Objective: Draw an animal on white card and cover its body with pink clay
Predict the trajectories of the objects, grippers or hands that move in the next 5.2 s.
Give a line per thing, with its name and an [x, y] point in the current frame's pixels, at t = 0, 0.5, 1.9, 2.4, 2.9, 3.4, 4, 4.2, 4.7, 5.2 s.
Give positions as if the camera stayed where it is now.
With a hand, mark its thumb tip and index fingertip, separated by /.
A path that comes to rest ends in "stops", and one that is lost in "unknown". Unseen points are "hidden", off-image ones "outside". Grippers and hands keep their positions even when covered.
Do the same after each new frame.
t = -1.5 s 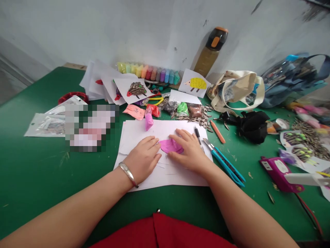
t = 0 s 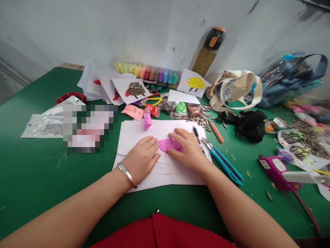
left hand: [158, 153]/[163, 146] [162, 158]/[164, 145] [165, 163]/[166, 148] [165, 163]/[166, 149] [164, 162]/[165, 141] [154, 148]/[156, 138] [154, 149]/[158, 141] [154, 149]/[159, 141] [155, 150]/[159, 142] [156, 152]/[159, 143]
right hand: [169, 148]/[169, 135] [181, 157]/[177, 142] [178, 160]/[177, 147] [174, 162]/[173, 145] [171, 154]/[172, 140] [162, 161]/[160, 143] [161, 158]/[159, 142] [160, 157]/[159, 142] [163, 156]/[160, 141] [163, 159]/[159, 145]

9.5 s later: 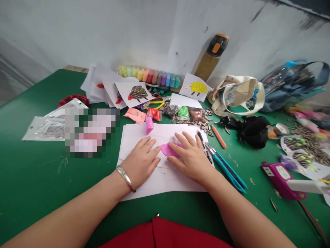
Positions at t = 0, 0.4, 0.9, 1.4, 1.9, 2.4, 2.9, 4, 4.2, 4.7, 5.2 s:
left hand: [159, 156]/[162, 148] [159, 157]/[162, 148] [161, 160]/[162, 147] [162, 157]/[158, 141] [163, 157]/[160, 142] [164, 161]/[163, 146] [165, 161]/[165, 146] [164, 162]/[165, 147] [164, 162]/[165, 147] [164, 162]/[165, 144] [163, 162]/[162, 144]
right hand: [171, 157]/[169, 144] [171, 158]/[170, 143] [174, 158]/[173, 143] [171, 154]/[170, 136] [173, 156]/[173, 136] [175, 163]/[167, 154] [174, 165]/[167, 155] [175, 166]/[170, 155] [175, 165]/[169, 154] [173, 165]/[167, 150] [168, 167]/[164, 150]

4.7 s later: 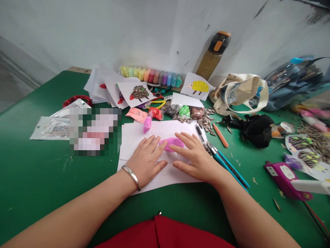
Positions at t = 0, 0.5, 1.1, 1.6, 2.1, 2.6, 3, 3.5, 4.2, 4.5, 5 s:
right hand: [174, 164]/[168, 149] [169, 165]/[164, 149] [172, 160]/[170, 143] [172, 157]/[172, 141] [174, 154]/[174, 140] [176, 152]/[175, 140] [178, 151]/[177, 139] [180, 151]/[179, 140] [181, 153]/[179, 144] [180, 154]/[178, 145] [178, 154]/[177, 143]

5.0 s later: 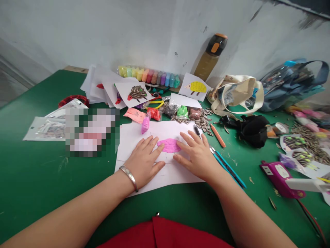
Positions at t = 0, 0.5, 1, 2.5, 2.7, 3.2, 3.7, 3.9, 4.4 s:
right hand: [176, 155]/[176, 143] [170, 160]/[170, 145] [165, 164]/[164, 147] [164, 159]/[164, 140] [164, 159]/[165, 139] [166, 159]/[165, 139] [166, 159]/[166, 140] [167, 160]/[167, 139] [172, 163]/[172, 139]

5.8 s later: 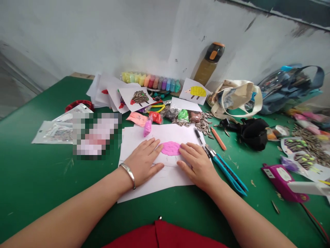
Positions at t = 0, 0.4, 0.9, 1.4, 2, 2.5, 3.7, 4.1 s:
left hand: [162, 164]/[163, 147] [161, 166]/[162, 147] [161, 165]/[162, 147] [162, 164]/[162, 147] [161, 164]/[162, 147] [161, 164]/[162, 147] [161, 166]/[159, 147] [151, 154]/[155, 144]
right hand: [180, 161]/[177, 150] [175, 165]/[174, 148] [171, 170]/[172, 147] [168, 174]/[169, 148] [168, 172]/[171, 148] [168, 172]/[171, 146] [173, 158]/[173, 141] [188, 145]/[186, 131]

